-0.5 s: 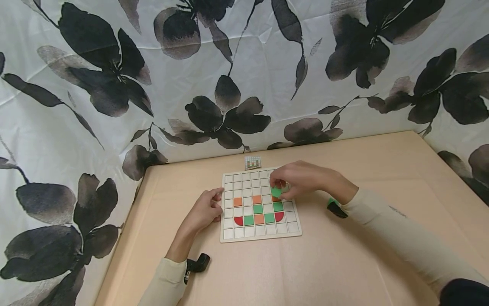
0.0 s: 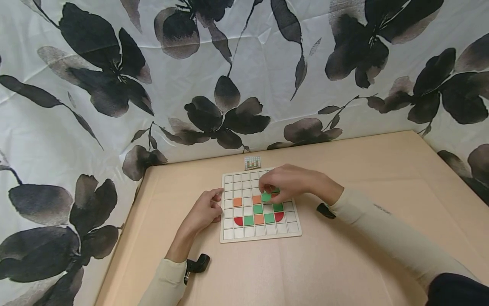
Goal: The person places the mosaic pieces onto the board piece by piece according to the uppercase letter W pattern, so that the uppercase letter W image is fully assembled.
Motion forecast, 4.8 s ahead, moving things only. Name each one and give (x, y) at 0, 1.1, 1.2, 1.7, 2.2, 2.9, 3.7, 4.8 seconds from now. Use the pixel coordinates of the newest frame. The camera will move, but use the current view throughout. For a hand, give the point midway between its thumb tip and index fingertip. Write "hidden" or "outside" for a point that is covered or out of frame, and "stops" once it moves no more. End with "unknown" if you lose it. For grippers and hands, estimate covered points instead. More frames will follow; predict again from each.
green square mosaic tile: (266, 197) (248, 206) (246, 207) (241, 210) stops
right hand: (267, 199) (247, 209) (245, 210) (241, 211) (238, 212) (247, 208) (289, 197) (329, 205)

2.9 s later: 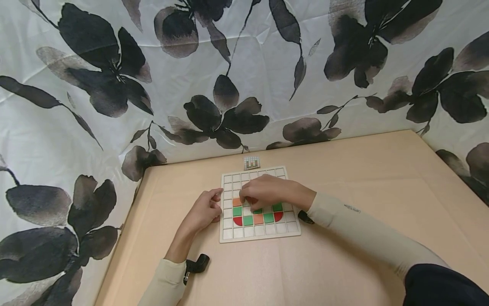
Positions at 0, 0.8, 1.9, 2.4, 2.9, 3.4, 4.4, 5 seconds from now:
green square mosaic tile: (332, 202) (332, 202) (331, 202) (332, 203) (329, 203) (328, 204) (313, 196) (295, 187)
right hand: (245, 208) (287, 197) (327, 205) (331, 208) (331, 208) (329, 207) (314, 197) (296, 187)

